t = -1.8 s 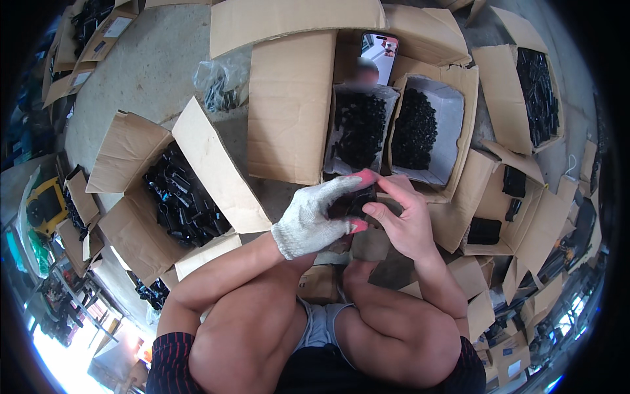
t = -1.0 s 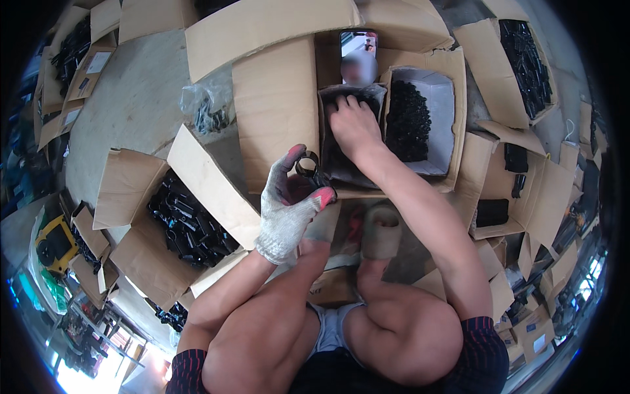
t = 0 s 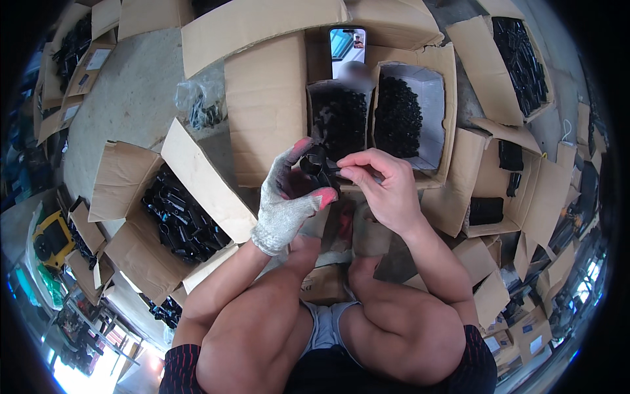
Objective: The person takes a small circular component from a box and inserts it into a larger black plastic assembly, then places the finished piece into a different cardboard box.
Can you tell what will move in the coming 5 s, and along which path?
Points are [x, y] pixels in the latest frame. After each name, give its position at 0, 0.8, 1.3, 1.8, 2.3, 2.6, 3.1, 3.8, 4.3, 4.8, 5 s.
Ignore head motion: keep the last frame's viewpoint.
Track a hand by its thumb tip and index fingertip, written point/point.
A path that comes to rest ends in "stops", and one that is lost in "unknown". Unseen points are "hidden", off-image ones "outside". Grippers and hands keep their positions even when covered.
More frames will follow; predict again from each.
black ring clamp assembly: [319, 167] [360, 176] [341, 162] [345, 165] [345, 163] [345, 162] [347, 164] [346, 166] [341, 168] [332, 168] [217, 170]
small black nut: hidden hidden hidden [386, 116] [361, 163] [356, 168] [358, 172] hidden hidden hidden hidden
left hand: [333, 195]/[307, 143] [355, 208]/[354, 155] [342, 172]/[340, 164] [347, 181]/[339, 169] [349, 186]/[341, 167] [350, 186]/[341, 168] [353, 188]/[342, 170] [354, 188]/[340, 170] [345, 193]/[333, 171] [327, 187]/[324, 169] [208, 188]/[220, 157]
right hand: [346, 171]/[345, 163] [359, 185]/[357, 171] [394, 124]/[392, 116] [389, 117]/[391, 116] [368, 168]/[368, 160] [360, 172]/[364, 164] [363, 175]/[366, 167] [355, 172]/[369, 172] [355, 175]/[368, 177] [393, 176]/[396, 185] [507, 169]/[505, 172]

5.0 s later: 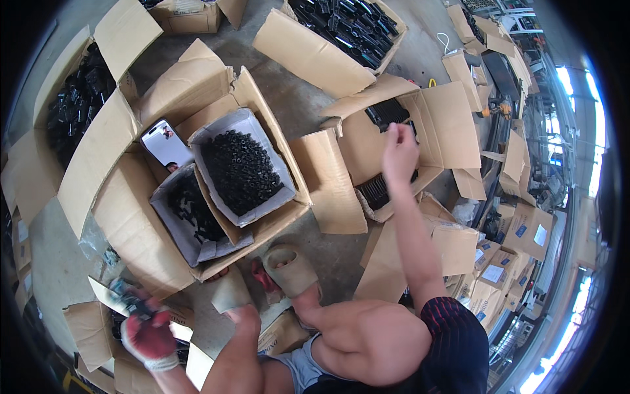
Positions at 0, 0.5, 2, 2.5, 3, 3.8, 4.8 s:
black ring clamp assembly: hidden hidden [212, 260] [201, 251] [216, 253] [221, 258] [219, 265]
flat black bracket plate: [411, 129] [409, 135] [252, 243] [221, 250] [231, 246] hidden hidden
left hand: [134, 317]/[130, 289] [121, 341]/[126, 334] [201, 267]/[207, 235] [203, 263]/[198, 232] [215, 276]/[197, 237] [232, 280]/[203, 244] [228, 280]/[202, 243]
right hand: [388, 132]/[390, 135] [399, 143]/[413, 141] [251, 251]/[231, 231] [231, 262]/[221, 237] [243, 250]/[232, 225] [236, 269]/[226, 249] [238, 189]/[237, 187]

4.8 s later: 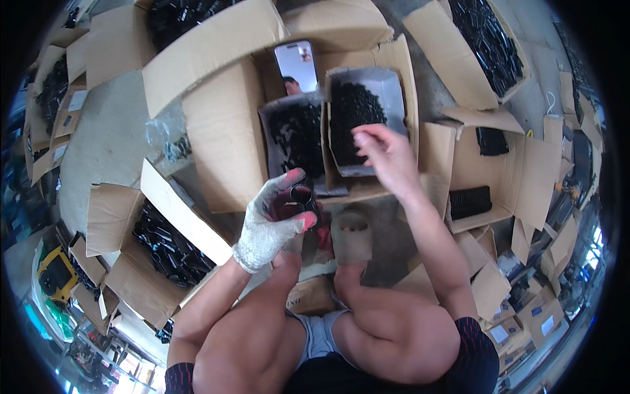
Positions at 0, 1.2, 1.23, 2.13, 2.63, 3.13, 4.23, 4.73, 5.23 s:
black ring clamp assembly: [306, 202] [263, 183] [262, 183] [299, 192] [302, 195] [307, 193] [304, 183] [306, 175] [309, 173]
small black bolt: hidden [283, 163] [282, 168] [314, 191] [318, 194] hidden hidden hidden hidden
small black nut: hidden hidden hidden hidden hidden hidden hidden [353, 152] [317, 178]
left hand: [310, 221]/[296, 174] [276, 201]/[250, 158] [276, 201]/[250, 157] [305, 221]/[281, 169] [308, 223]/[287, 173] [301, 217]/[304, 166] [301, 203]/[292, 177] [306, 197]/[292, 171] [316, 192]/[290, 163]
right hand: [357, 139]/[353, 137] [286, 169]/[285, 156] [285, 173]/[286, 160] [317, 197]/[319, 188] [321, 201]/[320, 192] [307, 206]/[313, 197] [362, 137]/[361, 131] [358, 154]/[355, 148] [322, 182]/[324, 174]

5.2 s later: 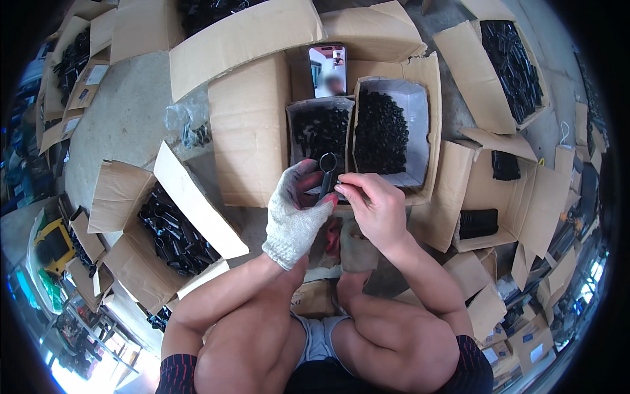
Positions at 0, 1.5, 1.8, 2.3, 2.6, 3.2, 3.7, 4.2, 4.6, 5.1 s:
black ring clamp assembly: [329, 176] [326, 179] [327, 179] [328, 180] [328, 179] [329, 180] [329, 182] [323, 183] [261, 188] hidden
left hand: [334, 196]/[311, 164] [331, 199]/[309, 170] [332, 198]/[310, 169] [333, 200]/[314, 169] [333, 199]/[313, 168] [333, 201]/[315, 169] [329, 207]/[311, 168] [323, 205]/[309, 168] [270, 209]/[252, 165] [149, 221]/[136, 218]
right hand: [342, 187]/[345, 179] [339, 191]/[339, 182] [341, 187]/[339, 180] [341, 190]/[342, 183] [338, 191]/[344, 184] [336, 189]/[348, 188] [330, 192]/[345, 196] [337, 187]/[348, 194] [483, 166]/[465, 174] [491, 165]/[499, 163]

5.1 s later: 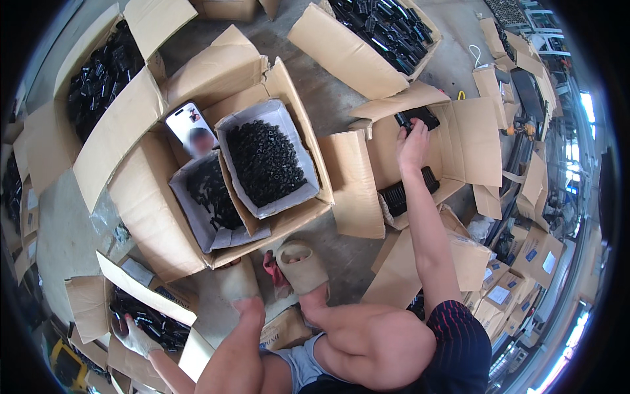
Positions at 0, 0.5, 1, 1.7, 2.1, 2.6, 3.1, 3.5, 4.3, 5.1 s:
black ring clamp assembly: hidden hidden hidden [248, 240] [247, 243] [247, 250] [241, 256] [210, 253] [206, 250] [219, 246]
flat black bracket plate: [404, 122] [405, 124] [282, 247] hidden hidden hidden hidden hidden hidden hidden
small black bolt: hidden hidden hidden hidden hidden hidden hidden hidden [206, 201] [234, 246]
left hand: [125, 315]/[114, 316] [116, 304]/[99, 307] [271, 272]/[243, 218] [254, 262]/[241, 227] [256, 272]/[234, 223] [260, 279]/[240, 233] [254, 282]/[232, 237] [216, 268]/[196, 230] [211, 265]/[190, 231] [232, 268]/[200, 226]
right hand: [403, 128]/[411, 122] [405, 127]/[412, 127] [287, 243]/[288, 223] [255, 240]/[252, 218] [252, 245]/[248, 221] [249, 249]/[249, 230] [237, 255]/[241, 234] [208, 189]/[207, 178] [215, 204]/[205, 196] [236, 247]/[236, 242]

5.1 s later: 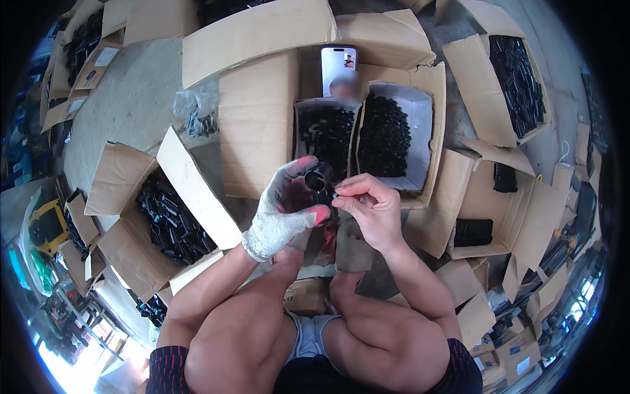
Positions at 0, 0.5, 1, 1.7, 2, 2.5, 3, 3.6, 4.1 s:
black ring clamp assembly: [321, 187] [333, 202] [339, 206] [344, 183] [328, 173] [328, 179] [326, 178] [333, 176] [333, 177]
small black bolt: [335, 195] [347, 201] [350, 206] hidden hidden hidden hidden hidden hidden
small black nut: hidden hidden hidden hidden hidden hidden [367, 151] [342, 180] [341, 180]
left hand: [324, 214]/[308, 159] [332, 227]/[327, 174] [333, 230]/[332, 181] [328, 209]/[330, 167] [321, 191]/[316, 167] [312, 187]/[328, 175] [312, 187]/[330, 174] [320, 190]/[327, 171] [321, 190]/[323, 171]
right hand: [337, 197]/[340, 192] [348, 203]/[353, 197] [345, 212]/[352, 203] [337, 191]/[349, 192] [346, 184]/[336, 179] [389, 136]/[387, 128] [371, 155]/[371, 146] [348, 187]/[350, 179] [346, 187]/[350, 180]

